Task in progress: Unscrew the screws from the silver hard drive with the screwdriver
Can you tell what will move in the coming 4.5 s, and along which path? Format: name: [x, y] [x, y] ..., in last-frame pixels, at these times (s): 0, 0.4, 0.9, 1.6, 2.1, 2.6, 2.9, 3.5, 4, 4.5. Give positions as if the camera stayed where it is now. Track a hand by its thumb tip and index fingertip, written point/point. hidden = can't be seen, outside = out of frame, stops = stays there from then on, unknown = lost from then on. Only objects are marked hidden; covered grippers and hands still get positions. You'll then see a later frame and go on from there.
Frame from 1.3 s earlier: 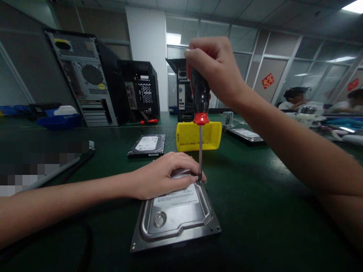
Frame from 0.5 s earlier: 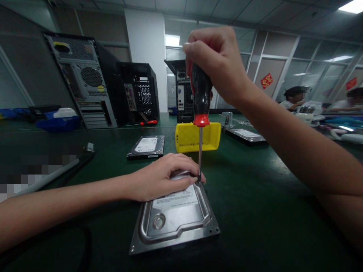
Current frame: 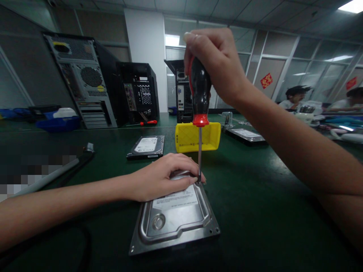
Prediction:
red and black screwdriver: [200, 118] [200, 118] [198, 119] [198, 119] [197, 120] [196, 121] [196, 120] [196, 121] [195, 122] [194, 125]
right hand: [186, 34]/[187, 73] [185, 26]/[185, 73] [184, 31]/[184, 78] [185, 47]/[187, 81] [181, 48]/[186, 84] [183, 58]/[187, 87] [181, 59]/[186, 87] [180, 61]/[186, 88] [179, 63]/[185, 90] [179, 78]/[186, 100]

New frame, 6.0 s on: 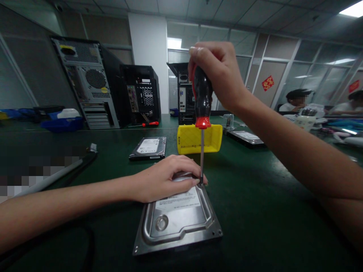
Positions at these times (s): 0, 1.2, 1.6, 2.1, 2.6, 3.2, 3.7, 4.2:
red and black screwdriver: [203, 121] [206, 120] [207, 120] [212, 120] [209, 121] [209, 120] stops
right hand: [191, 48]/[195, 80] [200, 37]/[191, 73] [193, 45]/[192, 69] [201, 14]/[206, 65] [204, 22]/[182, 57] [224, 25]/[208, 62] [205, 33]/[184, 56] [196, 34]/[184, 65]

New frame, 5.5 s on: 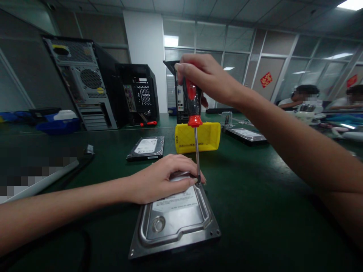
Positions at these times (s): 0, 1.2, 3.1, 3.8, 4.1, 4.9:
red and black screwdriver: [195, 120] [198, 118] [201, 116] [204, 116] [206, 115] [200, 117]
left hand: [196, 182]/[206, 187] [192, 185]/[201, 186] [100, 129]/[78, 135] [208, 183]/[212, 178] [209, 176]/[202, 173] [207, 178]/[200, 175]
right hand: [175, 67]/[179, 84] [180, 32]/[185, 76] [188, 28]/[194, 67] [185, 30]/[205, 68] [183, 17]/[211, 60] [200, 25]/[166, 51]

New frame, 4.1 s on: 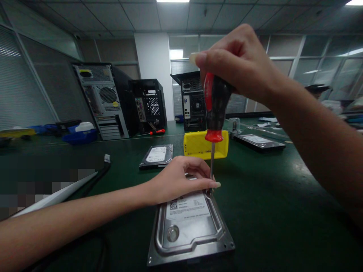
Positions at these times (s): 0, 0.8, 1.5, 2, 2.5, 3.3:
red and black screwdriver: [214, 131] [210, 133] [207, 133] [222, 116] [240, 160] [236, 172]
left hand: [220, 187]/[213, 183] [219, 188]/[211, 185] [214, 191]/[211, 186] [188, 165]/[190, 160] [172, 151]/[171, 136] [168, 151]/[166, 147]
right hand: [193, 60]/[217, 85] [207, 65]/[179, 82] [192, 77]/[182, 82] [196, 72]/[194, 74] [201, 149]/[196, 145] [205, 169]/[202, 163]

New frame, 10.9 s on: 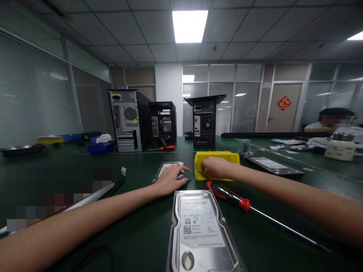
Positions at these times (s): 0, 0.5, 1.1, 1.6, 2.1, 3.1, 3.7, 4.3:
small metal screw: hidden hidden hidden hidden [173, 225] outside outside outside
left hand: [188, 179]/[189, 172] [188, 179]/[189, 172] [189, 179]/[189, 172] [189, 176]/[189, 171] [188, 176]/[194, 179] [168, 218]/[203, 178] [174, 221]/[203, 179] [171, 228]/[201, 178]
right hand: [204, 175]/[205, 169] [202, 176]/[203, 169] [200, 177]/[201, 171] [198, 176]/[202, 172] [188, 222]/[172, 221] [256, 260]/outside [257, 264]/[234, 270] [260, 266]/[235, 271]

